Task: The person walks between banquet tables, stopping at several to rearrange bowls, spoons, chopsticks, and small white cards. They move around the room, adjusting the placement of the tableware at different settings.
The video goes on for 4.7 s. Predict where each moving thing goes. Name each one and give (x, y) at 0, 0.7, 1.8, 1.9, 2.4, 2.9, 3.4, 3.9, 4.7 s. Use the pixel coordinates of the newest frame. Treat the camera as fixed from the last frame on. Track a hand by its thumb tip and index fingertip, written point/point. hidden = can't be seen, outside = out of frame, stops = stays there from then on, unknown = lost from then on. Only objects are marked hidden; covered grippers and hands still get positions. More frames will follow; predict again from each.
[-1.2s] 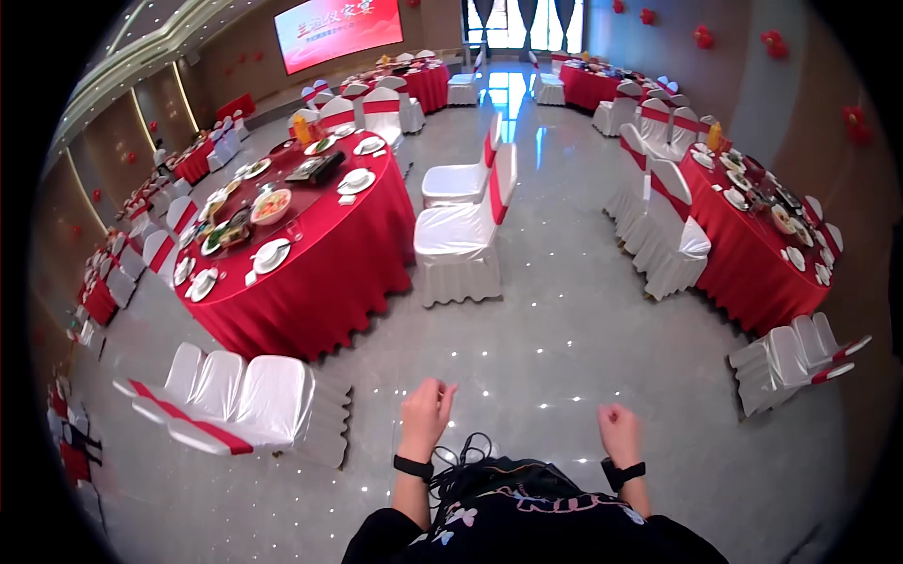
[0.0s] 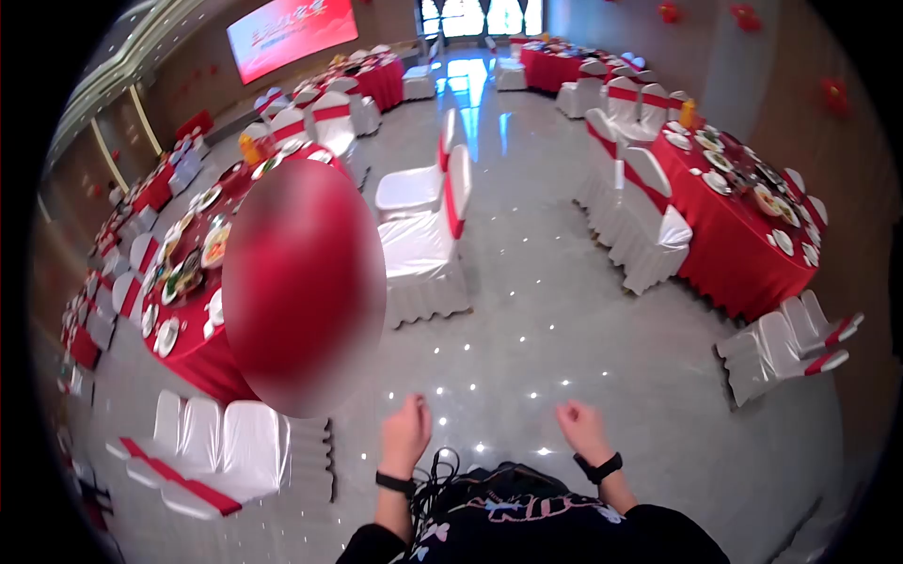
left hand: (423, 408)/(418, 405) (373, 429)/(368, 435) (290, 463)/(283, 464) (288, 457)/(281, 458) (305, 473)/(302, 474) (294, 514)/(296, 520) (295, 557)/outside outside unknown
right hand: (554, 409)/(563, 421) (522, 401)/(539, 414) (395, 367)/(416, 372) (384, 357)/(404, 360) (330, 357)/(345, 350) (300, 388)/(311, 377) (239, 434)/(243, 422) (211, 562)/(212, 553) unknown

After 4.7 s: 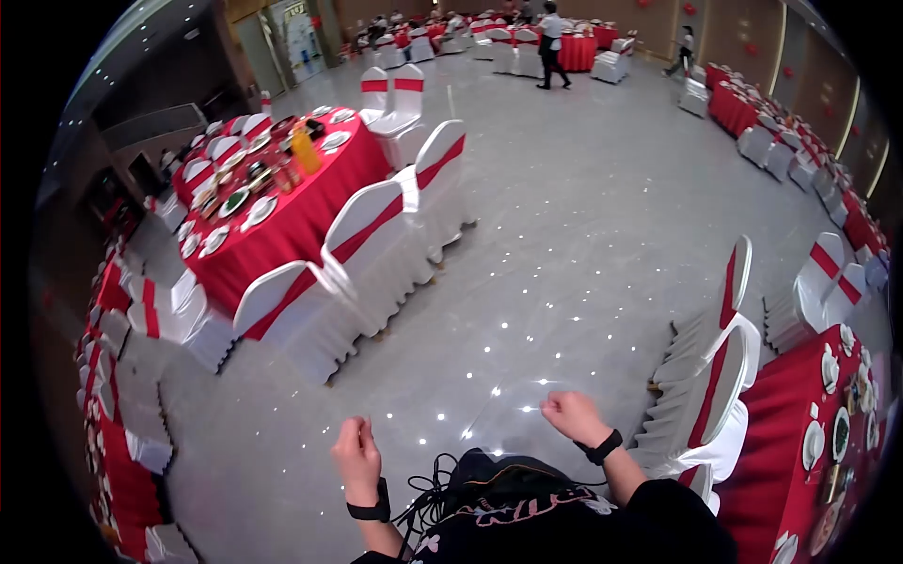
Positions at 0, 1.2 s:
left hand: (369, 424)/(366, 427) (438, 137)/(437, 137)
right hand: (545, 406)/(556, 414) (518, 190)/(517, 190)

